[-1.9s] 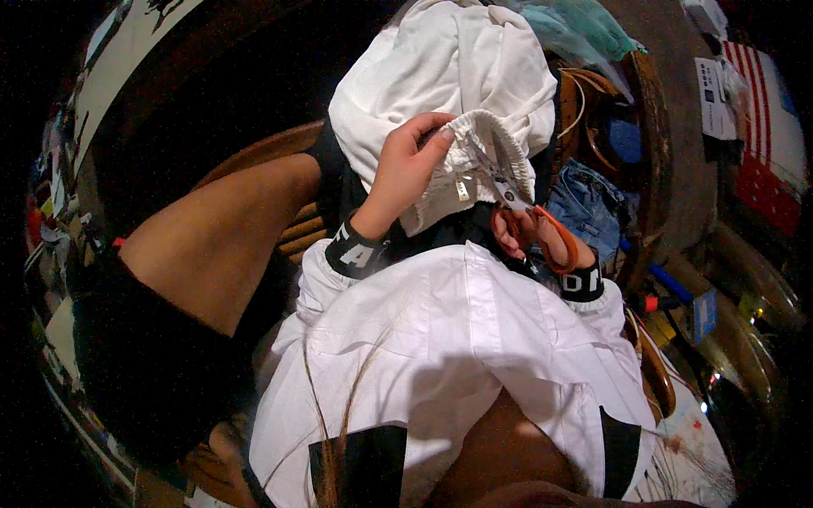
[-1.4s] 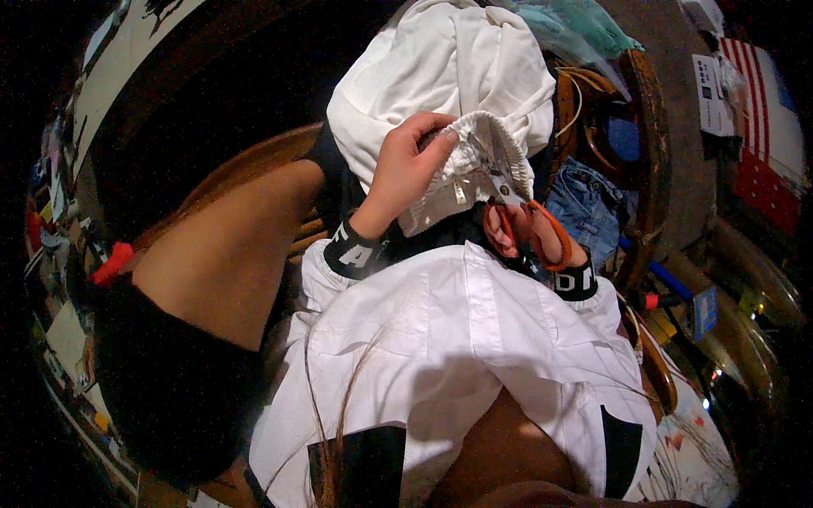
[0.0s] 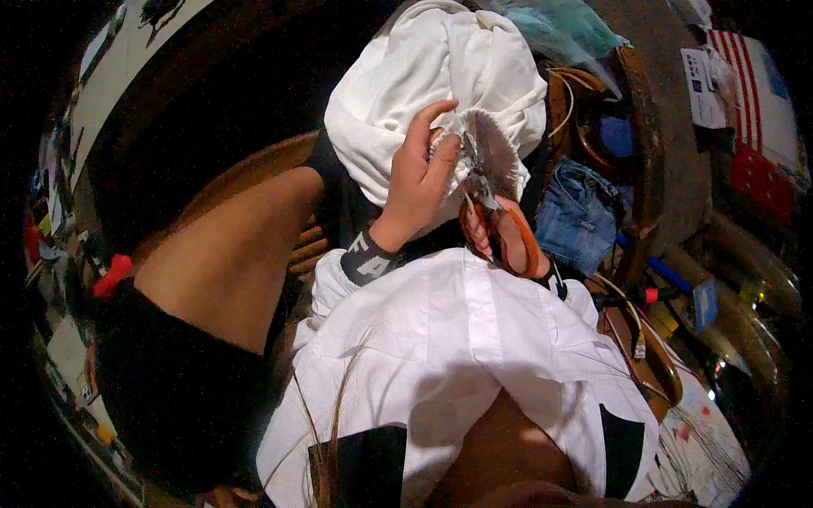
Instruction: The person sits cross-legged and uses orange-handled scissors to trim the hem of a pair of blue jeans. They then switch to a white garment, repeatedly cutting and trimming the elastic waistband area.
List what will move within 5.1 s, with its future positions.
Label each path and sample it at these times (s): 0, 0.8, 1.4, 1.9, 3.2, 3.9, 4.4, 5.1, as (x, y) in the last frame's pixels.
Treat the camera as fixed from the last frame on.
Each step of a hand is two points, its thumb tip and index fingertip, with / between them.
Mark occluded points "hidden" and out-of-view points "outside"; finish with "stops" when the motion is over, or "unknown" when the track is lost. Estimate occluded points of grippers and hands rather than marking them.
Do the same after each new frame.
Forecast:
orange-handled scissors: (484, 194) (480, 192) (488, 193) (571, 130) (598, 192) (604, 135) (625, 56) (592, 243)
white garment with elastic waistband: (437, 97) (439, 101) (445, 101) (452, 111) (482, 129) (485, 116) (500, 98) (524, 111)
left hand: (454, 135)/(460, 124) (461, 136)/(457, 149) (429, 111)/(439, 122) (443, 153)/(436, 143) (532, 194)/(537, 198) (443, 154)/(487, 120) (466, 147)/(500, 121) (578, 157)/(590, 149)
right hand: (488, 204)/(470, 220) (490, 193)/(470, 233) (496, 204)/(476, 232) (521, 125)/(526, 121) (566, 198)/(561, 207) (574, 144)/(564, 129) (607, 55)/(600, 61) (609, 265)/(557, 259)

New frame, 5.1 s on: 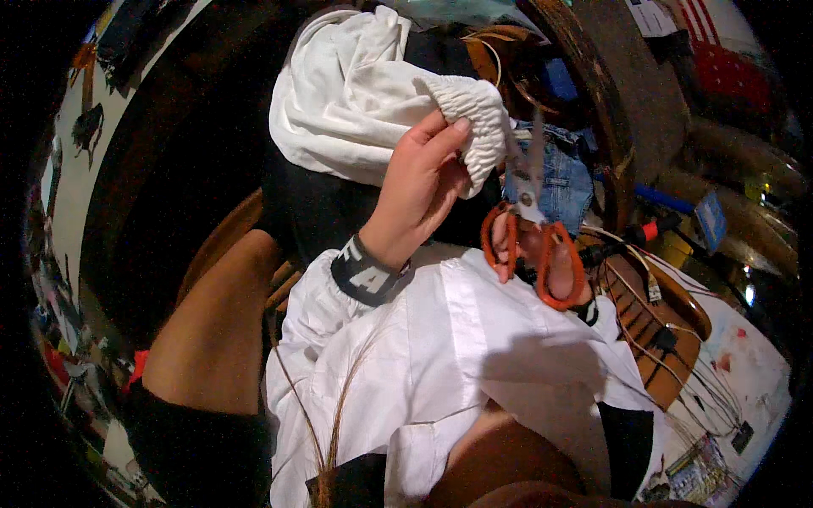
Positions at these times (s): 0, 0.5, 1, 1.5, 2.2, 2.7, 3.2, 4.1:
orange-handled scissors: (526, 207) (508, 210) (516, 208) (512, 206) (508, 202) (511, 206) (495, 207) (499, 204)
left hand: (460, 121)/(478, 105) (478, 107)/(486, 96) (489, 113)/(494, 103) (498, 120)/(500, 100) (497, 112)/(502, 107) (506, 127)/(507, 150) (475, 101)/(482, 107) (477, 113)/(486, 113)
right hand: (549, 228)/(494, 235) (552, 233)/(478, 248) (566, 230)/(490, 249) (564, 226)/(485, 245) (536, 227)/(477, 221) (516, 218)/(475, 212) (503, 215)/(476, 238) (523, 209)/(480, 244)

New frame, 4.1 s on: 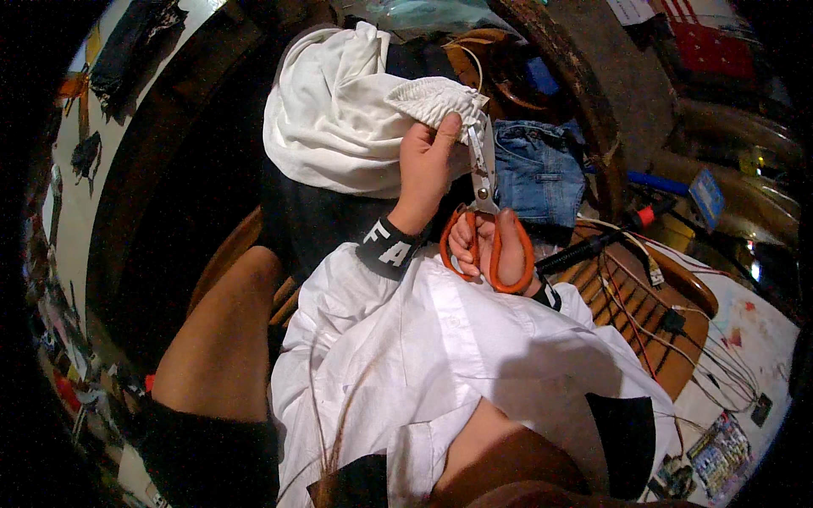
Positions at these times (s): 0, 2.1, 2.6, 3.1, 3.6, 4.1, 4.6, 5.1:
orange-handled scissors: (484, 201) (497, 180) (486, 187) (488, 196) (485, 194) (485, 196) (474, 177) (467, 186)
left hand: (455, 116)/(464, 116) (461, 136)/(463, 117) (455, 132)/(456, 116) (443, 115)/(452, 108) (445, 110)/(457, 108) (450, 113)/(467, 122) (436, 122)/(452, 122) (433, 106)/(453, 104)
right hand: (507, 203)/(470, 241) (506, 200)/(480, 203) (497, 205)/(471, 213) (480, 199)/(471, 206) (467, 218)/(472, 212) (478, 223)/(469, 214) (477, 197)/(463, 200) (454, 236)/(470, 196)

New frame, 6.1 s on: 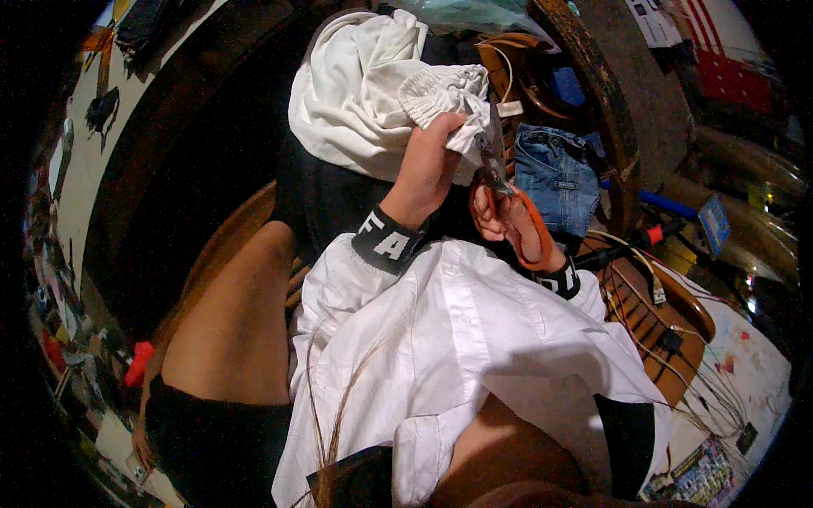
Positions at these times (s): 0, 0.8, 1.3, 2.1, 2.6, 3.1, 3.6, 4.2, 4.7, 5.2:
orange-handled scissors: (497, 182) (494, 185) (486, 173) (479, 169) (479, 175) (477, 176) (479, 178) (495, 188) (517, 131) (529, 125)
left hand: (456, 116)/(473, 111) (459, 115)/(474, 105) (456, 124)/(472, 116) (447, 133)/(462, 127) (449, 135)/(463, 131) (449, 138)/(461, 131) (448, 142)/(457, 134) (447, 136)/(460, 132) (423, 142)/(440, 134) (421, 163)/(402, 143)
right hand: (510, 184)/(481, 207) (515, 193)/(481, 213) (519, 173)/(470, 198) (519, 152)/(464, 198) (503, 166)/(464, 207) (510, 166)/(462, 207) (511, 170)/(468, 211) (528, 193)/(476, 208) (463, 170)/(493, 133) (479, 158)/(489, 144)

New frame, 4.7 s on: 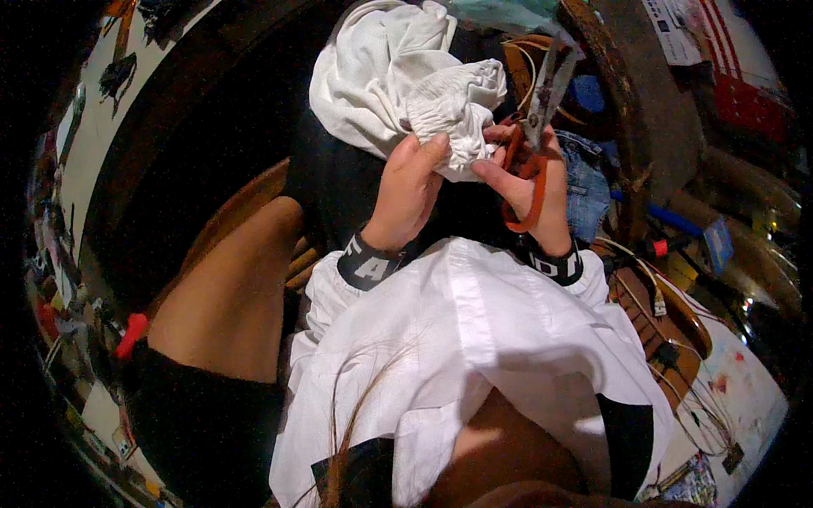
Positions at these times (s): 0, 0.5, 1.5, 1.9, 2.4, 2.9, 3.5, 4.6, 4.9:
orange-handled scissors: (533, 131) (545, 126) (540, 139) (541, 139) (539, 132) (530, 131) (526, 126) (537, 224) (530, 224)
left hand: (440, 134)/(457, 128) (436, 155)/(420, 133) (474, 172)/(464, 157) (452, 144)/(453, 147) (453, 143)/(451, 142) (457, 150)/(455, 145) (456, 145)/(457, 142) (477, 153)/(475, 147) (480, 155)/(476, 149)
right hand: (477, 165)/(509, 131) (495, 154)/(505, 142) (490, 171)/(501, 135) (494, 174)/(500, 140) (504, 163)/(498, 135) (499, 162)/(494, 140) (486, 149)/(491, 140) (542, 246)/(529, 250) (538, 240)/(528, 251)

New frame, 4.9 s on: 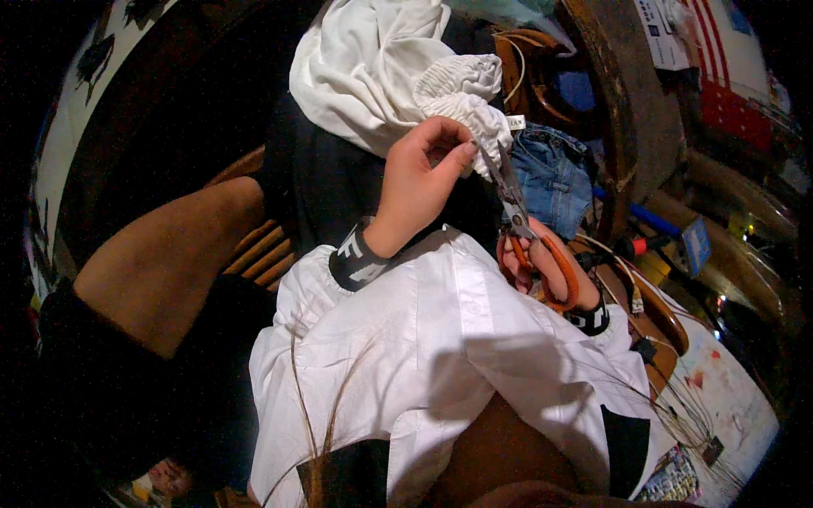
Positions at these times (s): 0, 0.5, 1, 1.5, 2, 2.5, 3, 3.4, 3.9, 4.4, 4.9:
orange-handled scissors: (520, 222) (513, 219) (549, 193) (538, 141) (519, 144) (509, 142) (515, 216) stops
left hand: (472, 149)/(468, 142) (471, 149)/(468, 145) (472, 156)/(471, 150) (466, 159)/(463, 151) (450, 151)/(452, 147) (467, 171)/(461, 166) (457, 139)/(460, 147) (464, 139)/(462, 146) (478, 133)/(473, 129) (476, 132)/(470, 133) (482, 135)/(483, 127)
right hand: (528, 240)/(516, 249) (519, 237)/(506, 234) (567, 210)/(522, 196) (480, 167)/(499, 155) (472, 169)/(480, 157) (472, 168)/(490, 141) (529, 233)/(507, 230) (528, 235)/(501, 239) (533, 233)/(498, 233) (534, 234)/(495, 226) (538, 234)/(497, 225)

